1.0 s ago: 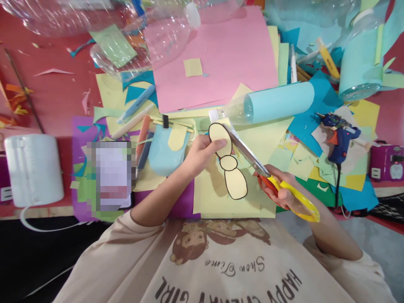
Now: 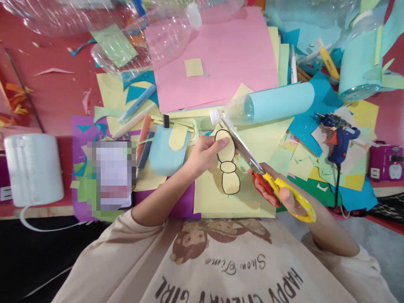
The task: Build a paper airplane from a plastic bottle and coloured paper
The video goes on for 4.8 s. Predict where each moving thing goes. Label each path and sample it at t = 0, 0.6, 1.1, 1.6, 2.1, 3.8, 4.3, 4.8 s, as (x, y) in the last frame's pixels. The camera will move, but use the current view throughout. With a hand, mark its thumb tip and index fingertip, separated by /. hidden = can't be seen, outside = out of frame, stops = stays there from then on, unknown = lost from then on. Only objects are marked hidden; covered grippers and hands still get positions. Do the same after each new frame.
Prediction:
scissors with red and yellow handles: (260, 171) (260, 170) (264, 171) (270, 173) (272, 174) (276, 57) (255, 55) (249, 64)
yellow paper propeller cutout: (228, 167) (226, 168) (223, 168) (220, 170) (216, 169) (220, 152) (217, 155) (217, 152)
left hand: (232, 138)/(227, 158) (232, 141)/(229, 158) (233, 143)/(229, 159) (235, 148)/(232, 161) (236, 149)/(231, 162) (224, 128)/(236, 136) (228, 131)/(234, 144) (223, 134)/(230, 140)
right hand: (282, 191)/(249, 178) (282, 188)/(248, 175) (285, 191)/(251, 175) (288, 193)/(259, 177) (287, 194)/(262, 179) (282, 79)/(274, 63) (270, 63)/(257, 47) (249, 83)/(248, 63)

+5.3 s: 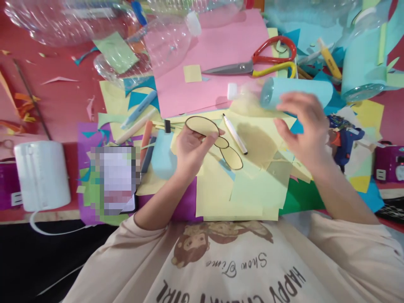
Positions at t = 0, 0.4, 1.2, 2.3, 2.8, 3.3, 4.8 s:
yellow paper propeller cutout: (221, 142) (235, 156) (234, 133) (231, 132) (232, 133) (231, 131) (235, 137)
plastic bottle wrapped in blue paper: (282, 94) (282, 94) (282, 97) (252, 95) stops
blue hot glue gun: (344, 139) (344, 139) (344, 139) (346, 137) (374, 135) (380, 153) (278, 150)
left hand: (218, 132)/(215, 127) (239, 160)/(242, 164) (233, 148)/(235, 126) (232, 150)/(235, 123) (233, 151)/(236, 124) (233, 151)/(232, 119) (233, 156)/(232, 117)
right hand: (271, 124)/(266, 112) (250, 143)/(235, 131) (299, 110)/(335, 79) (333, 151)/(346, 149) (347, 148)/(363, 145) (337, 155)/(341, 159) (259, 157)/(266, 164)

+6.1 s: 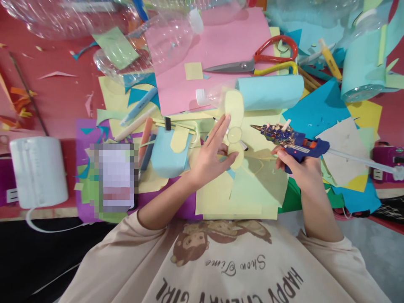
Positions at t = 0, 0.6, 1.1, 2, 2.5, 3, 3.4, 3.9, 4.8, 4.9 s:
blue hot glue gun: (298, 144) (278, 150) (289, 149) (285, 149) (283, 152) (282, 156) (284, 156) (290, 149) (338, 136) (346, 137)
right hand: (275, 151)/(276, 155) (259, 159)/(262, 165) (266, 155)/(270, 160) (264, 155)/(270, 162) (263, 159)/(271, 166) (264, 162)/(274, 175) (265, 161)/(273, 172) (266, 155)/(273, 160) (322, 143)/(330, 150) (328, 144)/(337, 152)

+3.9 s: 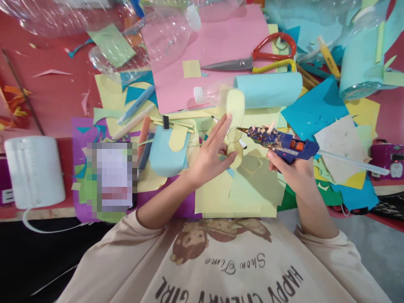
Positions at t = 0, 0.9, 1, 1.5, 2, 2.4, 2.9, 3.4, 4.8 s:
yellow paper propeller cutout: (234, 135) (231, 132) (230, 130) (204, 111) (183, 104) (198, 111) (222, 128) stops
plastic bottle wrapped in blue paper: (252, 91) (252, 91) (252, 91) (252, 91) (252, 92) (270, 113) (276, 138) (273, 137) (272, 138)
blue hot glue gun: (288, 145) (337, 132) (344, 134) (332, 132) stops
left hand: (232, 152)/(232, 115) (235, 149)/(226, 112) (232, 148)/(224, 110) (210, 131)/(188, 86) (192, 121)/(164, 72) (206, 131)/(189, 83) (227, 146)/(221, 106) (226, 145)/(221, 107) (228, 145)/(218, 106)
right hand: (265, 153)/(272, 158) (320, 141)/(328, 148) (326, 142)/(336, 150) (350, 128)/(354, 138) (253, 112)/(256, 71) (279, 135)/(291, 98) (286, 153)/(295, 128) stops

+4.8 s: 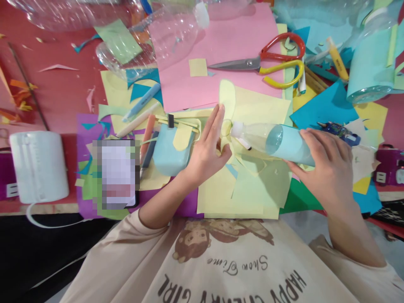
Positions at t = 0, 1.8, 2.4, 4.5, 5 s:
yellow paper propeller cutout: (227, 127) (229, 123) (233, 122) (235, 123) (239, 118)
plastic bottle wrapped in blue paper: (280, 141) (274, 143) (271, 150) stops
left hand: (234, 146)/(226, 106) (220, 142)/(224, 105) (222, 140)/(238, 118) (214, 136)/(231, 124) (217, 138)/(234, 124)
right hand: (291, 156)/(300, 132) (281, 160)/(294, 138) (274, 169)/(286, 148) (271, 169)/(288, 149) (272, 168)/(292, 147)

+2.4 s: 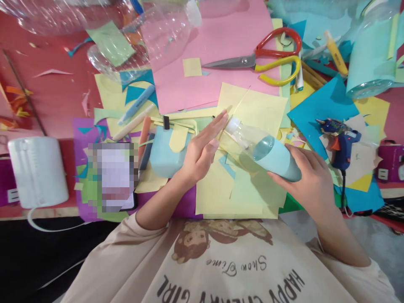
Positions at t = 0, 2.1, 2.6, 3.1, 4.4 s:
left hand: (216, 141)/(232, 118) (208, 137)/(226, 125) (211, 139)/(229, 125) unknown

